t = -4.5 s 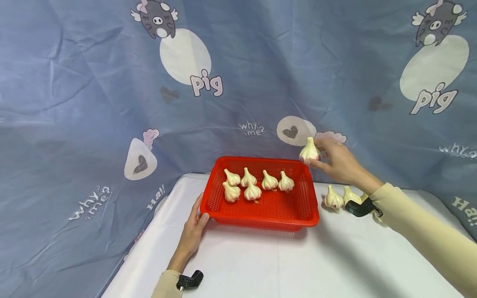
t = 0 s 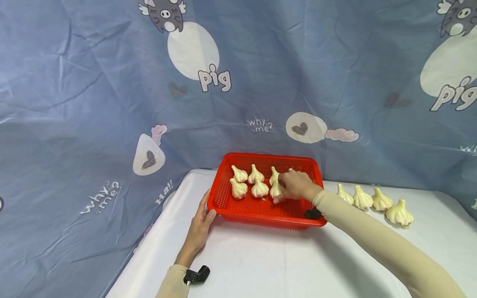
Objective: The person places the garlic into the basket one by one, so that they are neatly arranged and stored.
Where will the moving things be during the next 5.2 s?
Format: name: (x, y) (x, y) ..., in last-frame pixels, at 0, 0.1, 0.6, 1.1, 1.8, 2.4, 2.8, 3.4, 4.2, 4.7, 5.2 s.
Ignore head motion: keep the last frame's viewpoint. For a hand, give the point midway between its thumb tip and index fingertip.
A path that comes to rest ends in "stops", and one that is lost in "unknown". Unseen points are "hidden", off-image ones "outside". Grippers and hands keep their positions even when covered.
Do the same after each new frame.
white garlic bulb: (399, 214) (399, 214) (399, 214) (399, 214) (399, 214) (399, 214) (403, 214) (402, 214) (402, 214) (402, 203) (389, 189)
right hand: (273, 195) (273, 195) (274, 188) (297, 177) (371, 187) (402, 208) (396, 211) (396, 213) (395, 213) (392, 203) (378, 191)

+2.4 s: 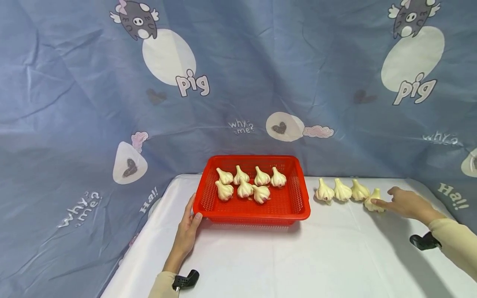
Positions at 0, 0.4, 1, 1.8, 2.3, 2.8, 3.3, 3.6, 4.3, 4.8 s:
white garlic bulb: (374, 202) (374, 202) (373, 202) (373, 202) (372, 192) (357, 179) (326, 170) (314, 166) (285, 172) (277, 178)
right hand: (377, 197) (372, 200) (372, 202) (371, 202) (368, 193) (354, 183) (323, 173) (312, 169) (287, 175) (277, 180)

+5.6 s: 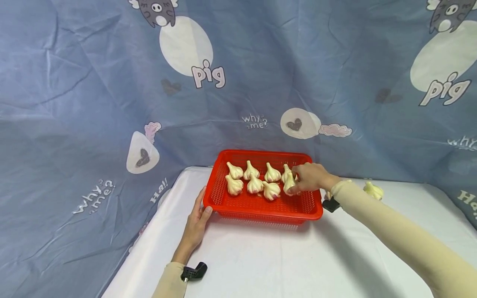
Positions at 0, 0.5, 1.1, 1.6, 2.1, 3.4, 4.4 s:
right hand: (285, 184) (286, 189) (287, 193) (286, 194) (284, 187) (330, 192) (327, 197)

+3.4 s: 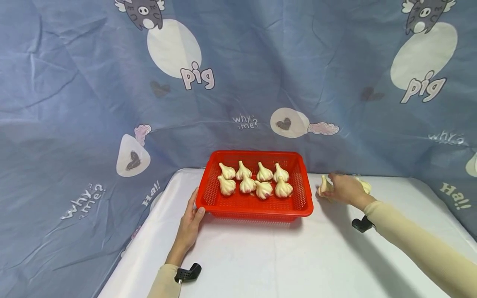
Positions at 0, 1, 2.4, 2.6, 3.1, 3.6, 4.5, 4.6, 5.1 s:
white garlic bulb: (325, 188) (323, 192) (326, 174) (321, 171) (300, 162) (280, 163) (241, 177) (239, 179) (231, 190)
right hand: (320, 189) (318, 193) (320, 175) (316, 172) (296, 165) (276, 165) (240, 178) (237, 181) (229, 194)

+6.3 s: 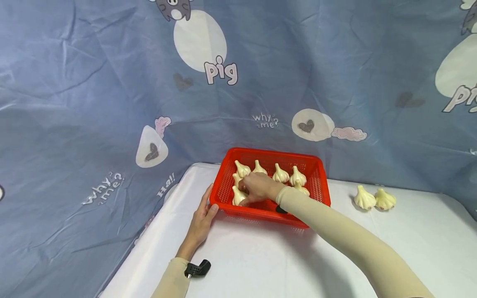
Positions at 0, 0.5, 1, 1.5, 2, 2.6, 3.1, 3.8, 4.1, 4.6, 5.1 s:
white garlic bulb: (364, 199) (364, 199) (364, 199) (364, 199) (364, 199) (364, 199) (371, 200) (369, 199) (371, 196) (369, 181) (345, 172)
right hand: (238, 201) (237, 199) (239, 189) (265, 182) (324, 177) (358, 192) (361, 198) (360, 199) (359, 197) (357, 183) (336, 174)

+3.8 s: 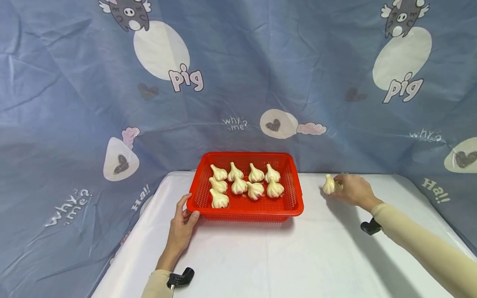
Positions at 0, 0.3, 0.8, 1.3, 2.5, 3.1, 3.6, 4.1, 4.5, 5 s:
white garlic bulb: (329, 186) (330, 183) (326, 170) (304, 163) (252, 177) (241, 192) (241, 200) stops
right hand: (327, 188) (326, 186) (322, 173) (302, 167) (251, 179) (239, 194) (241, 203) stops

